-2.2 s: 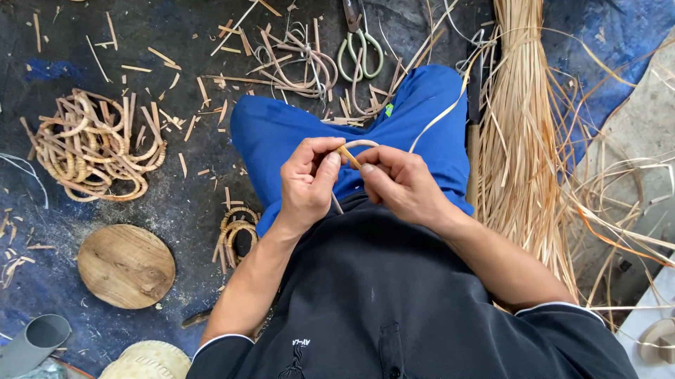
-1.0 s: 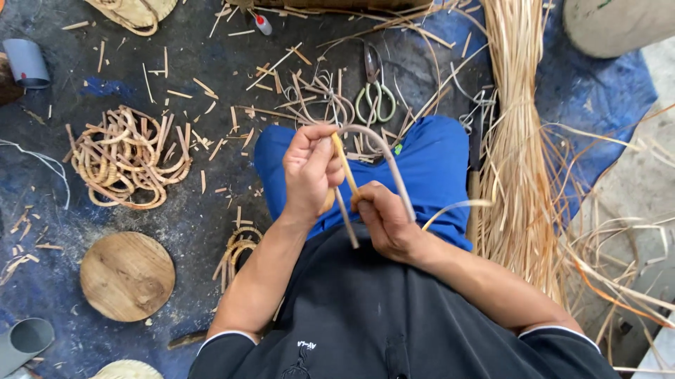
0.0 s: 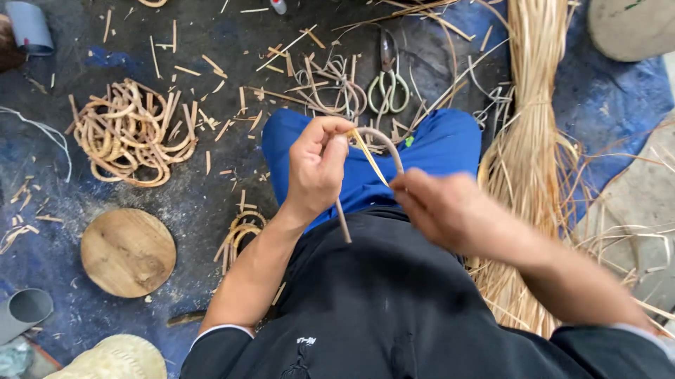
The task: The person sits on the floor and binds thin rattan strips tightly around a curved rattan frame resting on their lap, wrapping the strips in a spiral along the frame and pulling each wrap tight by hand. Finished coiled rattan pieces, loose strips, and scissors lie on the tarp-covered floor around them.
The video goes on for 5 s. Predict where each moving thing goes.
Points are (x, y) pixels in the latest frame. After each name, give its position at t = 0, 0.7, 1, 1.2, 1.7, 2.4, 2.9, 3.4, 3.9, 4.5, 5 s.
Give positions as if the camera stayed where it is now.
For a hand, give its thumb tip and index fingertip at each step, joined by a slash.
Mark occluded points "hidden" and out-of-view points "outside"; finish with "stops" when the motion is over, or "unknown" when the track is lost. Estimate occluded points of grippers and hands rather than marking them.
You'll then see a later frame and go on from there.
U-shaped rattan frame: (367, 131) (371, 133) (378, 152) (363, 138) (348, 131) (363, 144) (369, 151) (378, 147) (372, 142) (369, 146) (368, 146)
thin rattan binding strip: (374, 166) (372, 147) (375, 95) (372, 174) (358, 163) (373, 169) (372, 139) (389, 173) (359, 177) (372, 172) (369, 157)
left hand: (346, 137)/(353, 130) (339, 138)/(349, 130) (360, 155)/(362, 149) (346, 142)/(347, 137) (321, 137)/(325, 130) (347, 148)/(352, 142) (348, 153)/(353, 149) (367, 154)/(370, 141) (352, 149)/(358, 138) (351, 151)/(361, 141) (354, 149)/(361, 143)
right hand: (398, 199)/(397, 191) (395, 149)/(394, 155) (404, 66)/(400, 61) (402, 209)/(397, 200) (379, 192)/(373, 189) (392, 200)/(394, 191) (389, 133)/(392, 132) (413, 192)/(407, 172) (378, 206)/(363, 198) (394, 188)/(381, 187) (383, 185)/(382, 171)

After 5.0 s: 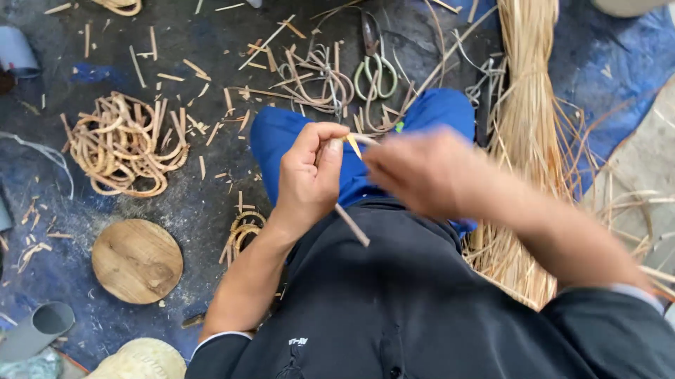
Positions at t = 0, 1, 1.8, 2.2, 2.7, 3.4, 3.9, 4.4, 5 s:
U-shaped rattan frame: (356, 137) (354, 141) (367, 144) (357, 139) (351, 139) (363, 145) (365, 170) (357, 146) (350, 155)
thin rattan binding strip: (356, 149) (358, 153) (367, 174) (356, 151) (352, 169) (361, 166) (369, 151) (346, 174) (353, 178)
left hand: (342, 142)/(349, 134) (332, 146)/(339, 136) (353, 150)/(358, 139) (337, 147)/(341, 136) (335, 144)/(339, 134) (346, 147)/(348, 141) (353, 168)/(351, 167) (337, 149)/(340, 141) (338, 156)/(343, 151)
right hand: (372, 178)/(370, 163) (373, 160)/(358, 161) (385, 210)/(375, 191) (363, 163)/(356, 157) (364, 195)/(364, 201) (370, 207)/(368, 189) (384, 144)/(382, 132) (360, 201)/(352, 194) (370, 196)/(371, 199)

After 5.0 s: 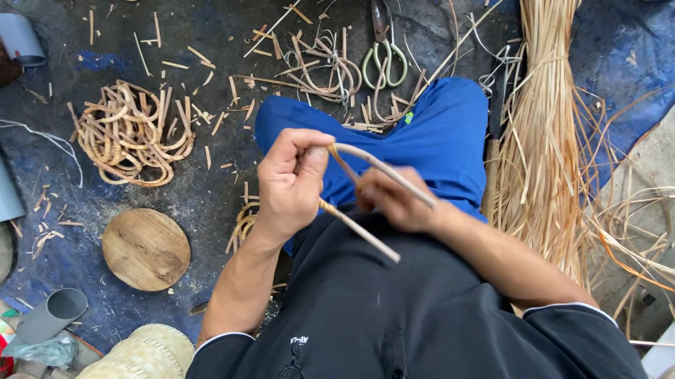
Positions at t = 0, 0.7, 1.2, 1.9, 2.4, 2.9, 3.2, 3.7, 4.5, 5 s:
U-shaped rattan frame: (340, 147) (343, 148) (346, 156) (351, 170) (354, 155) (354, 160) (353, 156) (353, 149) (359, 158) (356, 165)
thin rattan binding strip: (347, 169) (351, 169) (344, 177) (348, 155) (358, 170) (347, 144) (347, 139) (345, 127) (360, 170) (357, 175)
left hand: (327, 150)/(332, 144) (329, 151)/(331, 144) (327, 156)/(331, 149) (335, 170)/(338, 165) (338, 159)/(343, 153) (337, 160)/(342, 161) (336, 158)/(339, 156) (340, 148)/(346, 148) (344, 158)/(350, 160) (342, 169)/(346, 164)
right hand: (365, 188)/(366, 191) (366, 185)/(358, 173) (360, 211)/(355, 196) (350, 146)/(355, 146) (370, 192)/(366, 184) (349, 134)/(349, 128) (351, 130)/(349, 123) (351, 115)/(350, 108) (362, 181)/(354, 173) (362, 182)/(358, 191)

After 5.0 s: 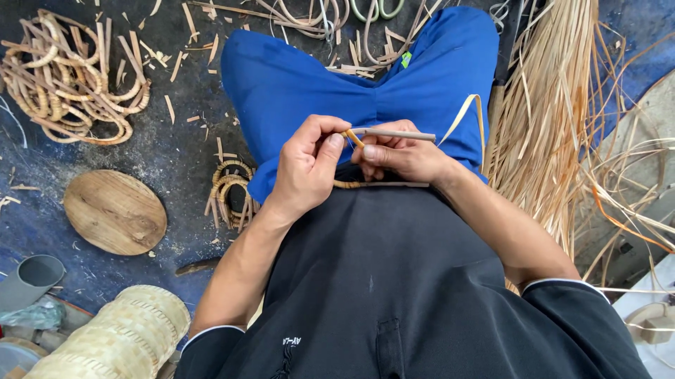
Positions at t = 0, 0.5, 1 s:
U-shaped rattan frame: (356, 132) (357, 132) (341, 186)
right hand: (362, 150)/(357, 159) (357, 157)/(349, 163) (360, 135)/(356, 124)

